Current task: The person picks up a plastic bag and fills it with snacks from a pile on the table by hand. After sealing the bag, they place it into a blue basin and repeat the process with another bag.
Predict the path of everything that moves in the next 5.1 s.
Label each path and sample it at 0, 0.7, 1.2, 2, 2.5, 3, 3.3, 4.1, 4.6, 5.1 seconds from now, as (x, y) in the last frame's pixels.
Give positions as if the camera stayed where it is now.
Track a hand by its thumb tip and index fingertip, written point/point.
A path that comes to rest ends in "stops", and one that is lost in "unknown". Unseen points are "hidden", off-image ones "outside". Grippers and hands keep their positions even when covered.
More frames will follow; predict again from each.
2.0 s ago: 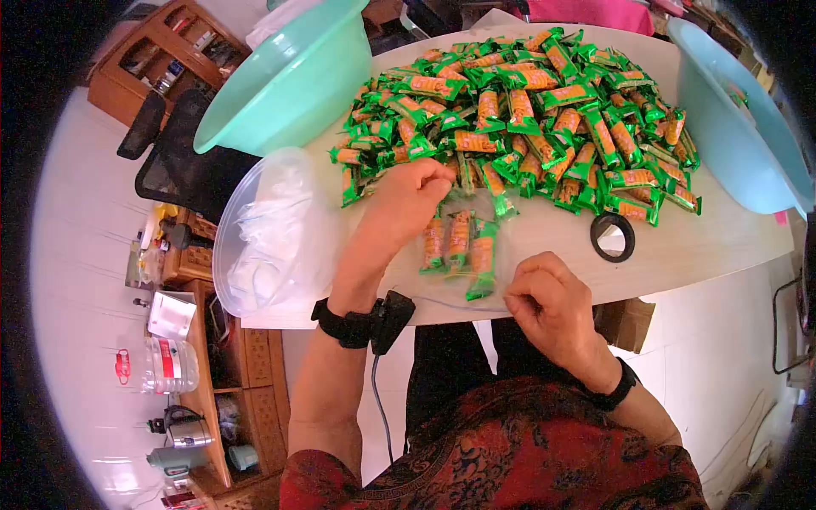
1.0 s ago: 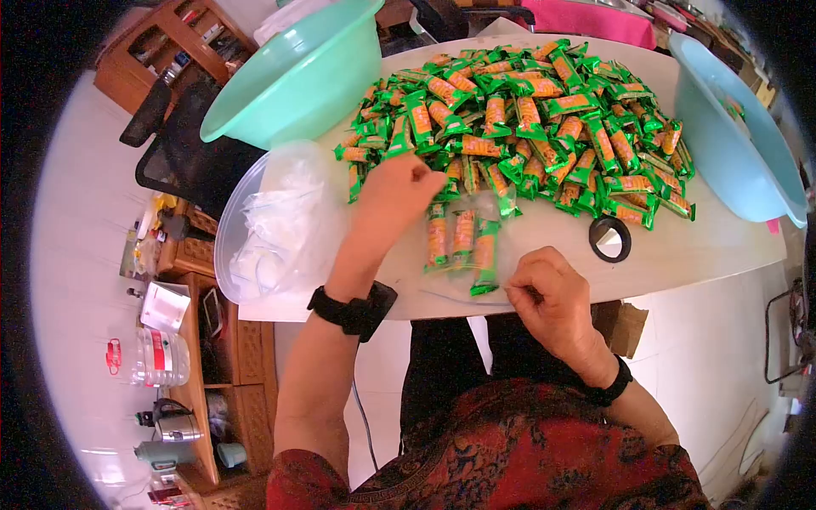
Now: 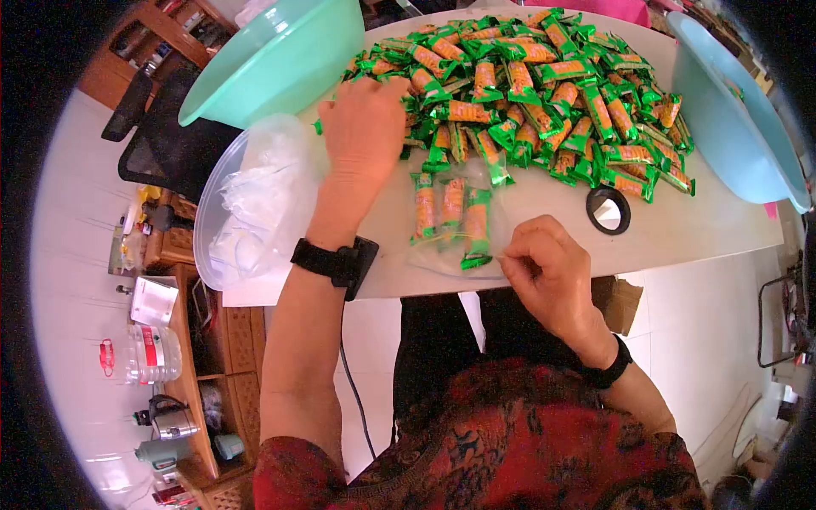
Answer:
clear zip bag with snacks: (454, 219) (452, 220) (456, 219) (466, 218) (462, 205) (454, 202) (461, 219) (454, 217) (463, 214) (465, 211)
green and orange snack packet: hidden hidden (450, 293) (498, 240) (495, 208) (490, 204) (490, 209) (490, 209) hidden hidden
green and orange snack packet: hidden hidden hidden hidden hidden hidden hidden (456, 306) (456, 245) (461, 235)
left hand: (390, 105)/(399, 79) (385, 115)/(385, 95) (424, 328)/(426, 324) (483, 294)/(490, 259) (483, 251)/(494, 225) (488, 269)/(491, 232) (413, 160)/(412, 137) (447, 360)/(464, 326) (449, 264)/(454, 228) (463, 256)/(455, 222)
right hand: (506, 257)/(514, 254) (507, 255)/(515, 251) (506, 252)/(516, 251) (512, 259)/(519, 254) (509, 273)/(515, 266) (514, 272)/(518, 263) (514, 272)/(517, 262) (514, 259)/(517, 255) (511, 250)/(516, 247) (513, 246)/(519, 243)

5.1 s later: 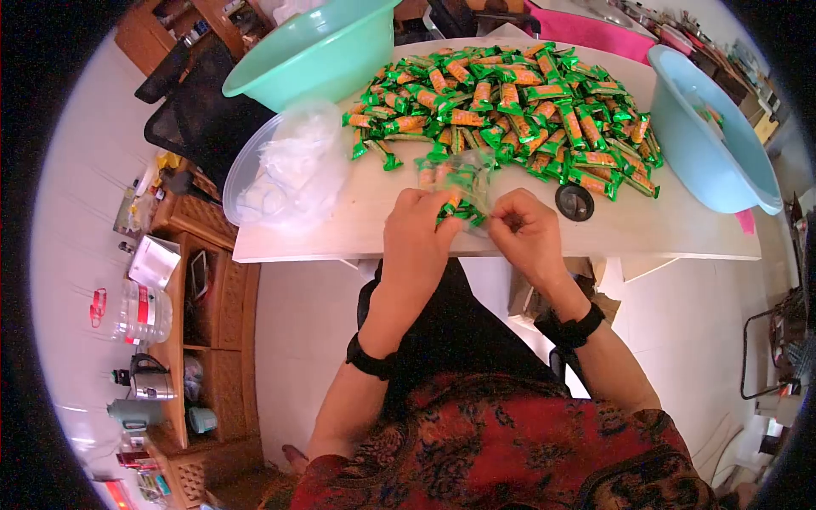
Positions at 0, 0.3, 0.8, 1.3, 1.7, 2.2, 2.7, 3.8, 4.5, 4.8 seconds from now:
green and orange snack packet: (451, 203) (449, 186) hidden hidden hidden hidden hidden hidden hidden hidden
green and orange snack packet: (381, 152) (381, 152) (381, 152) (381, 152) (381, 152) (381, 152) (381, 152) (386, 152) (457, 204) (461, 167)
left hand: (451, 219)/(447, 192) (456, 203)/(434, 174) (335, 272)/(337, 275) (354, 271)/(366, 267) (337, 292)/(363, 290) (396, 292)/(391, 282) (456, 208)/(455, 169) (388, 176)/(399, 164) (449, 240)/(463, 220) (452, 190)/(446, 162)

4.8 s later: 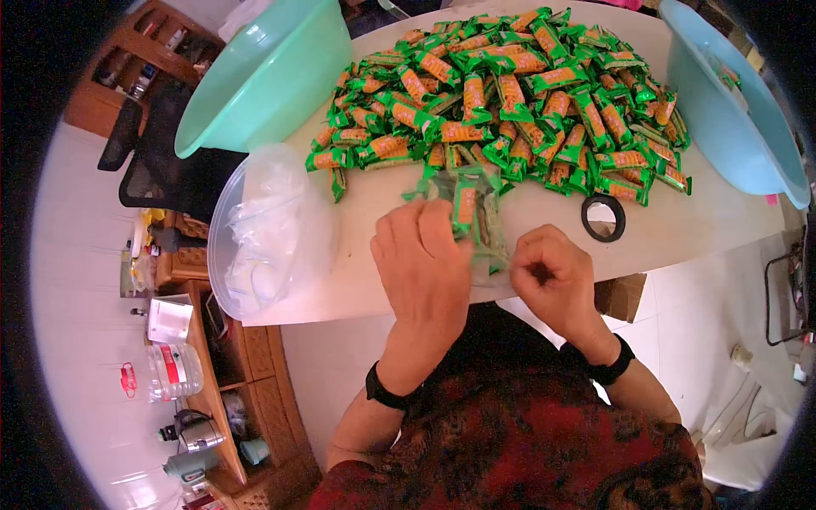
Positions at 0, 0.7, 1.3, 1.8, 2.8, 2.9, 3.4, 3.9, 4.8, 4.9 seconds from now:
green and orange snack packet: hidden hidden (470, 292) (489, 291) (485, 220) (479, 206) stops
green and orange snack packet: (462, 131) (462, 131) (462, 131) (462, 131) (462, 131) (462, 131) (462, 131) (482, 281) (491, 285) (475, 288)
left hand: (458, 236)/(446, 209) (407, 144)/(413, 125) (474, 338)/(470, 334) (492, 335)/(494, 324) (498, 268)/(501, 268) (487, 253)/(492, 248) (448, 167)/(450, 155) (454, 336)/(462, 302) (487, 322)/(474, 316) (472, 321)/(457, 319)

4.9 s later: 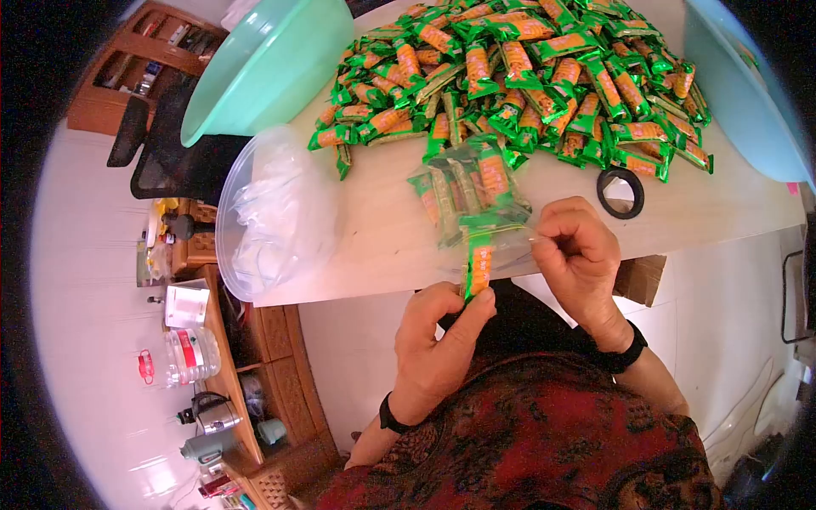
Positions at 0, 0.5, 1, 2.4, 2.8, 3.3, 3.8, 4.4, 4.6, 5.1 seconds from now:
clear zip bag with snacks: (473, 204) (467, 199) (462, 199) (459, 174) (502, 221) (522, 233) (569, 279) (594, 321) (614, 334) (621, 348)
green and orange snack packet: (478, 265) (437, 227) (425, 209) hidden hidden hidden hidden hidden hidden hidden
left hand: (478, 301)/(462, 298) (457, 264)/(448, 252) (455, 243)/(428, 223) (389, 180)/(381, 170) (422, 222)/(428, 210) (431, 246)/(444, 218) (561, 320)/(568, 226) (640, 304)/(645, 260) (675, 350)/(664, 308) (572, 323)/(531, 325)
right hand: (533, 237)/(544, 231) (527, 242)/(533, 238) (519, 247)/(524, 241) (528, 144)/(528, 126) (582, 193)/(574, 172) (604, 197)/(605, 176) (616, 288)/(611, 263) (645, 319)/(661, 288) (656, 344)/(682, 327) (735, 417)/(759, 399)

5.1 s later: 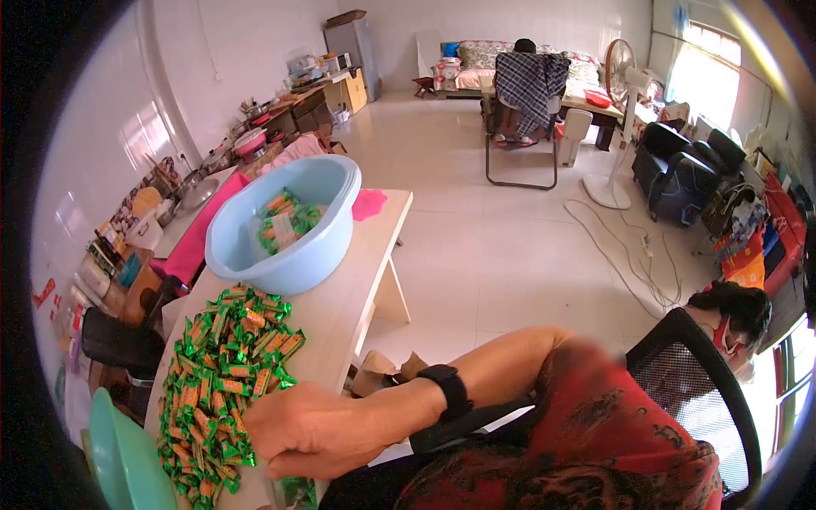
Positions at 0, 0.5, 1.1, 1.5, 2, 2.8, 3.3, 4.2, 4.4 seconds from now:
clear zip bag with snacks: (296, 491) (312, 461) (269, 233) (259, 237) stops
clear zip bag: hidden hidden hidden hidden outside outside outside (259, 506) outside
left hand: (273, 503)/outside outside outside outside outside unknown
right hand: (279, 474)/(285, 452) (275, 428)/(278, 424) (246, 230)/(253, 227) (283, 455)/(281, 453) (286, 456)/(287, 455) (269, 478)/(249, 463) (260, 487)/(249, 483) (291, 497)/(285, 495) outside

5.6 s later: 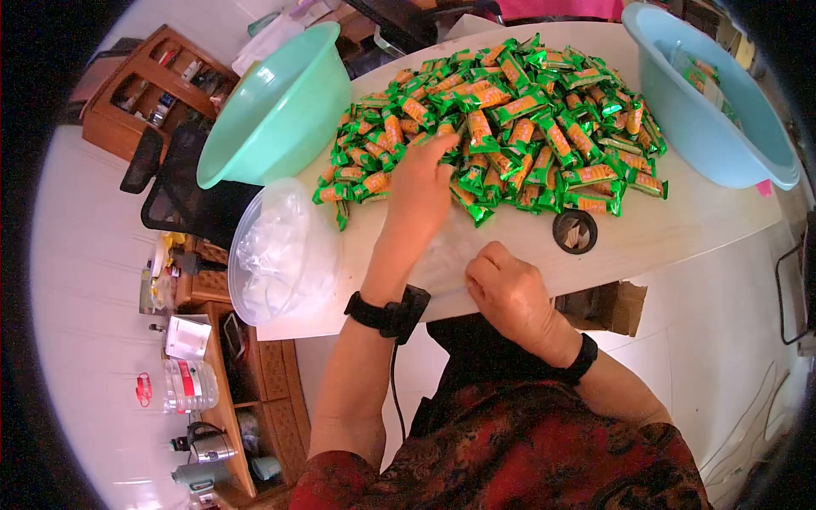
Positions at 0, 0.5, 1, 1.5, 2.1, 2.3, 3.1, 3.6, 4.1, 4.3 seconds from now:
clear zip bag: (444, 252) (419, 255) (418, 253) (422, 249) (426, 262) (428, 259) (419, 266) stops
green and orange snack packet: (446, 135) (444, 337) (418, 285) (428, 278) (388, 255) (386, 271) stops
green and orange snack packet: hidden hidden hidden hidden hidden hidden (393, 200) (365, 190) (435, 319) (431, 305)
left hand: (448, 168)/(449, 135) (442, 378)/(446, 344) (428, 322)/(433, 291) (436, 306)/(415, 266) (395, 282)/(388, 252) (409, 284)/(401, 247) (380, 223)/(387, 211) (360, 228)/(369, 211) (440, 352)/(441, 343) (437, 338)/(439, 323)

